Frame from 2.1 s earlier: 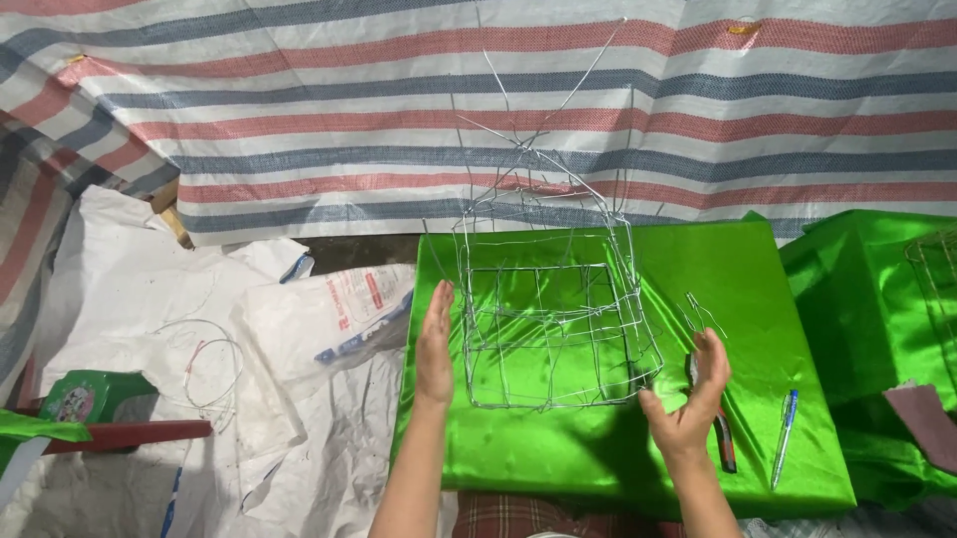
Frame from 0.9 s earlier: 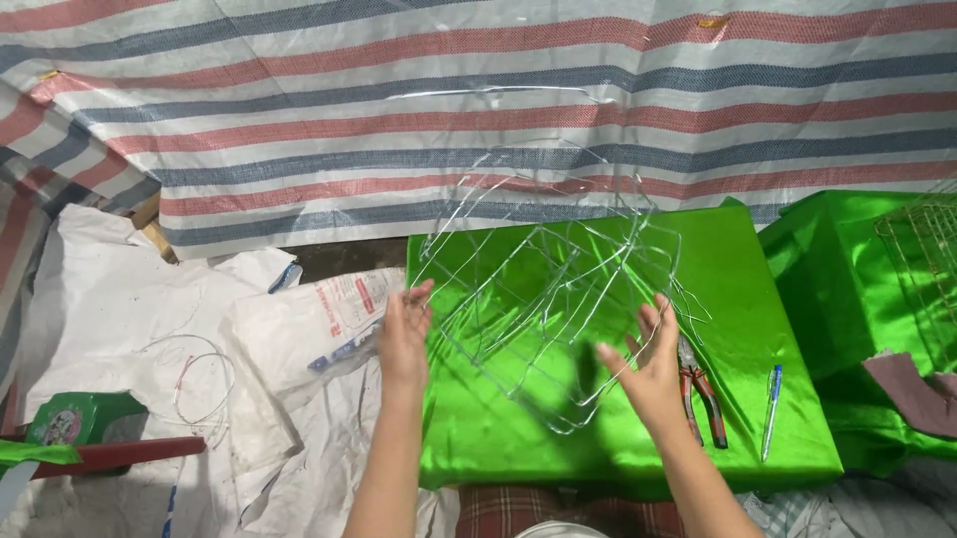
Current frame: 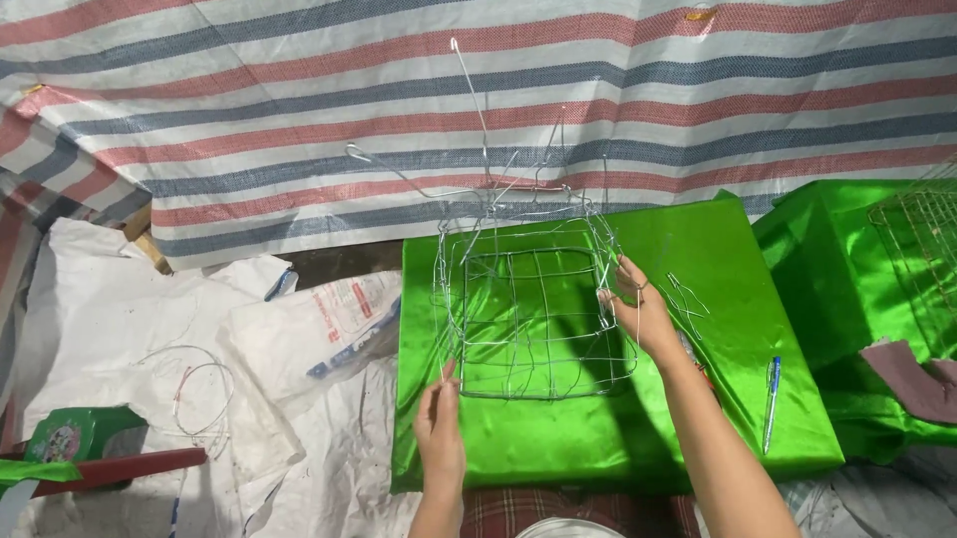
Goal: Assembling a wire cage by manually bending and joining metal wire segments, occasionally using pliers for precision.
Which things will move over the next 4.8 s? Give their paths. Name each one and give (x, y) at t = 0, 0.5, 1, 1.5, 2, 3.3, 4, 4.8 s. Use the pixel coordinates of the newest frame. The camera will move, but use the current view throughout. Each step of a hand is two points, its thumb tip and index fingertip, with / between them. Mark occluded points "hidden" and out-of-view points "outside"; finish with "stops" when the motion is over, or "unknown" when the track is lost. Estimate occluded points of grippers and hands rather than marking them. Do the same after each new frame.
left hand: (449, 385)/(453, 367) (462, 406)/(457, 384) (471, 384)/(443, 349) (526, 320)/(492, 292) (542, 305)/(520, 281) (544, 308)/(562, 292) (494, 288)/(514, 273) (495, 298)/(494, 275)
right hand: (598, 295)/(621, 257) (653, 318)/(673, 270) (625, 312)/(628, 275) (586, 307)/(598, 269) (579, 393)/(622, 350) (600, 312)/(597, 289) (600, 304)/(607, 264) (526, 334)/(530, 287)

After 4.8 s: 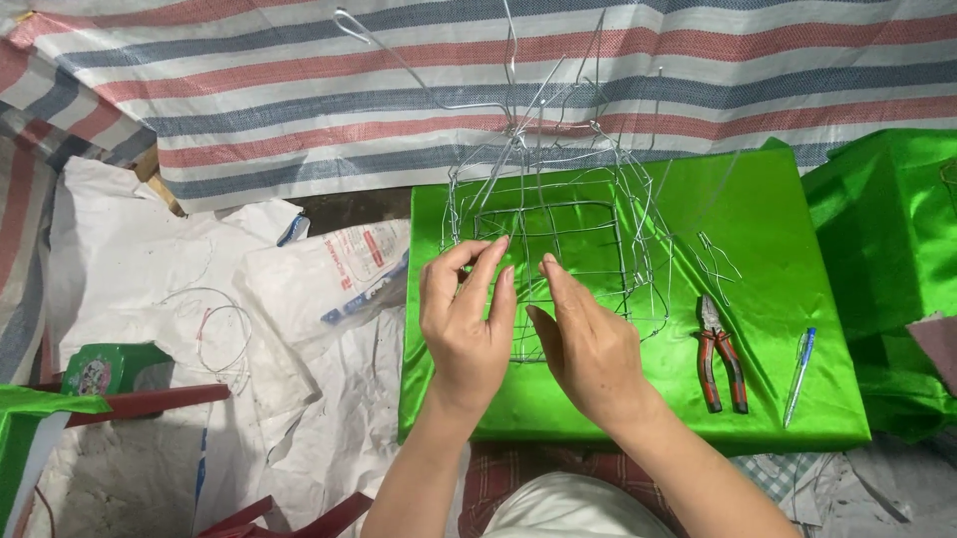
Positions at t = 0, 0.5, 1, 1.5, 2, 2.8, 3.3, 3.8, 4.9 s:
wire cage frame: (546, 247) (555, 247) (562, 247) (564, 244) (564, 254) (550, 276) (554, 276) (610, 276) (547, 272)
left hand: (505, 266)/(504, 240) (509, 274)/(525, 260) (519, 280)/(536, 264) (523, 283)/(541, 267) (512, 269)/(524, 250) (624, 331)/(605, 275) (678, 300)/(620, 218) (683, 307)/(661, 208) (567, 306)/(570, 275)
right hand: (539, 304)/(547, 255) (542, 296)/(558, 247) (542, 294)/(555, 247) (542, 290)/(557, 246) (535, 303)/(559, 248) (659, 307)/(663, 266) (661, 312)/(642, 284) (601, 382)/(612, 323) (637, 391)/(627, 337)

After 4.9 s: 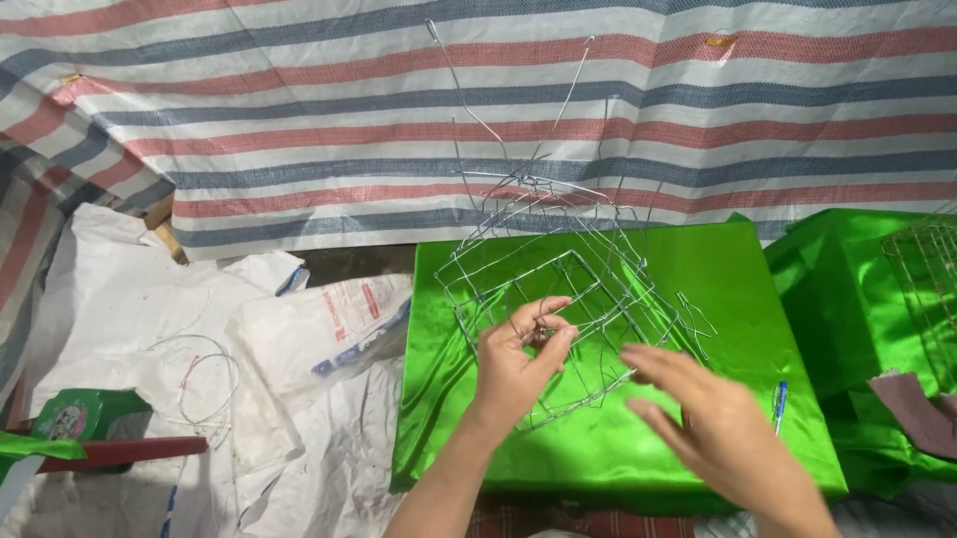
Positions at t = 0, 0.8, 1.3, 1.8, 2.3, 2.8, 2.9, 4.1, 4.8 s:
wire cage frame: (553, 296) (543, 309) (533, 312) (533, 312) (547, 312) (539, 308) (537, 309) (552, 303) (530, 299)
left hand: (568, 330)/(571, 304) (562, 346)/(558, 317) (549, 341)/(549, 318) (542, 342)/(542, 328) (508, 361)/(485, 303) (491, 218)/(457, 150) (510, 209)/(507, 157) (519, 208)/(514, 157) (483, 356)/(477, 323)
right hand: (631, 409)/(621, 359) (728, 141)/(712, 134) (577, 206)/(563, 215) (581, 214)/(566, 217) (590, 200)/(574, 207) (617, 183)/(576, 178) (618, 182)/(574, 175) (667, 304)/(656, 276) (558, 342)/(569, 326)

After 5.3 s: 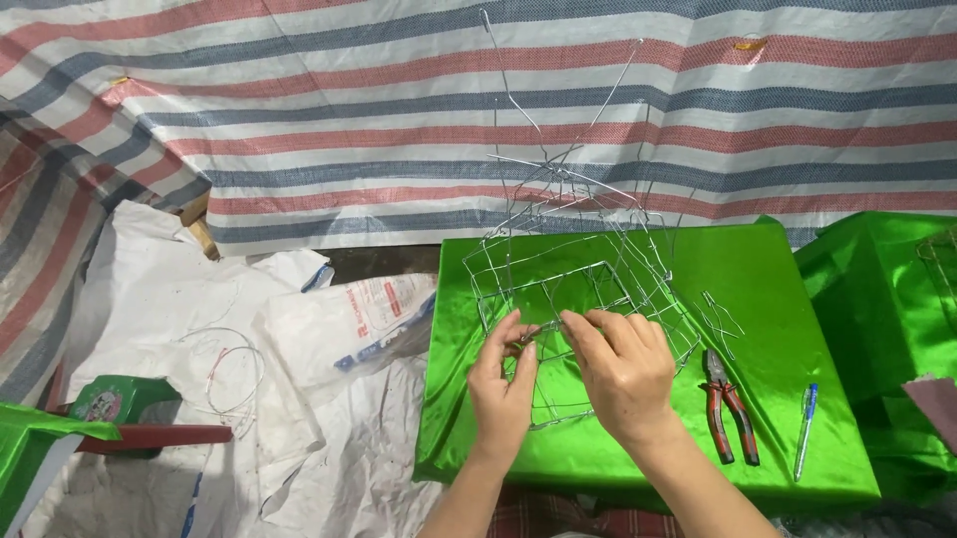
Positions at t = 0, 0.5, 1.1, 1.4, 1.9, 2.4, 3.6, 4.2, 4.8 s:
wire cage frame: (571, 296) (576, 290) (583, 287) (583, 286) (587, 292) (583, 305) (578, 282) (575, 278) (577, 269)
left hand: (531, 346)/(519, 314) (539, 342)/(542, 323) (545, 342)/(550, 329) (538, 343)/(541, 331) (538, 338)/(542, 324) (543, 385)/(479, 340) (515, 313)/(515, 287) (531, 329)/(517, 293) (530, 300)/(466, 222)
right hand: (561, 320)/(568, 316) (567, 320)/(578, 317) (571, 317)/(582, 314) (572, 315)/(582, 312) (582, 313)/(581, 306) (713, 337)/(748, 305) (651, 356)/(674, 325) (659, 353)/(681, 321) (642, 249)/(665, 197)

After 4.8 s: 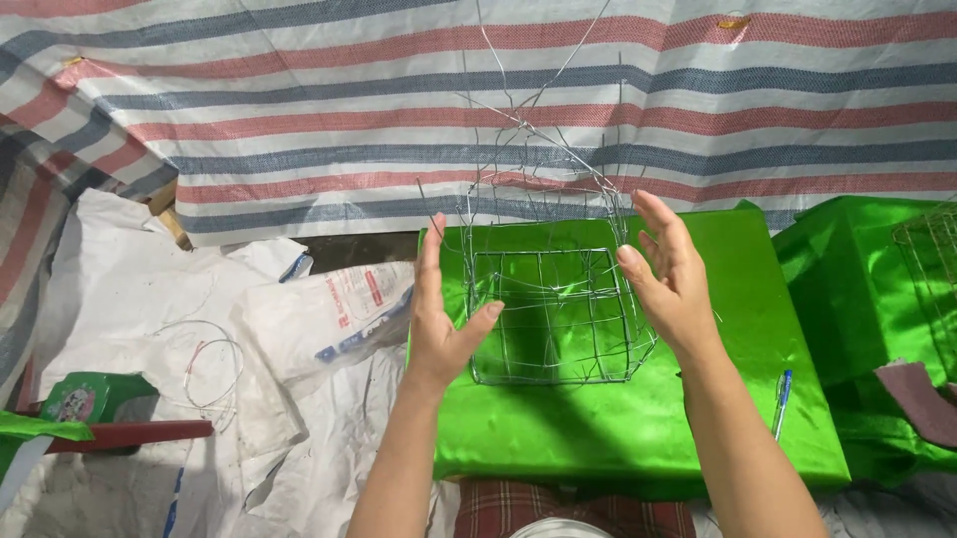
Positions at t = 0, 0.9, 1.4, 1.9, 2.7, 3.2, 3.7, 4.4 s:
wire cage frame: (550, 272) (546, 261) (549, 261) (546, 267) (555, 270) (554, 268) (551, 262) (550, 292)
left hand: (501, 306)/(434, 224) (472, 270)/(429, 214) (467, 240)/(479, 191) (490, 221)/(516, 187) (433, 224)/(410, 180) (443, 214)/(459, 203) (421, 317)/(420, 282) (493, 401)/(445, 351)
right hand: (618, 250)/(640, 195) (585, 280)/(606, 248) (556, 252)/(572, 202) (561, 255)/(557, 214) (653, 355)/(701, 313) (608, 345)/(681, 322) (662, 242)/(675, 212) (657, 206)/(645, 192)

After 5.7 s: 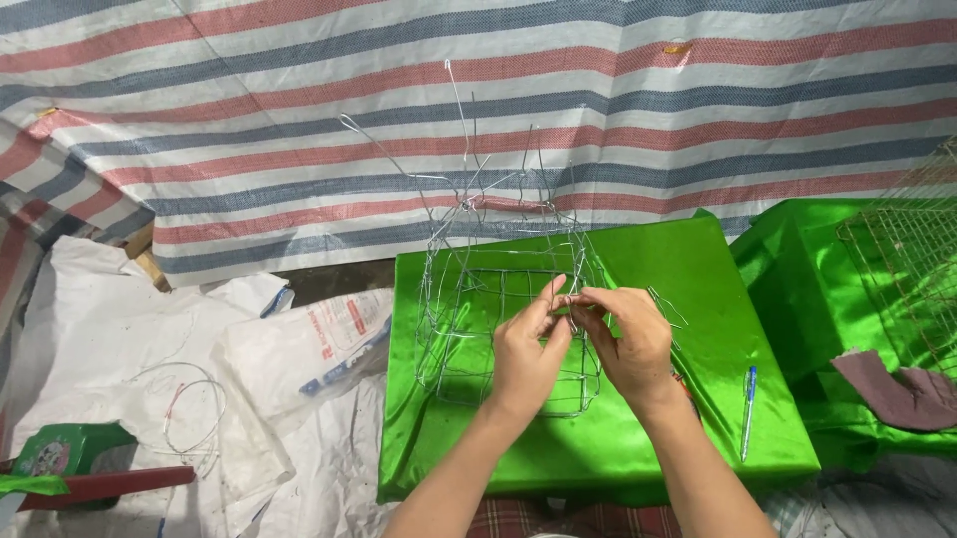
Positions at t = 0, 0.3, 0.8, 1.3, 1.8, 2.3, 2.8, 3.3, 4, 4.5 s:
left hand: (562, 322)/(563, 277) (558, 312)/(557, 266) (555, 290)/(578, 284) (565, 296)/(573, 294) (571, 298)/(572, 296) (575, 296)/(576, 292) (569, 307)/(568, 303) (566, 313)/(569, 310) stops
right hand: (575, 307)/(579, 289) (585, 315)/(583, 294) (577, 316)/(570, 296) (571, 314)/(567, 295) (572, 315)/(567, 302) (573, 315)/(570, 304) (593, 279)/(576, 272) (563, 258)/(568, 285) (554, 258)/(563, 285) (573, 279)/(552, 272)

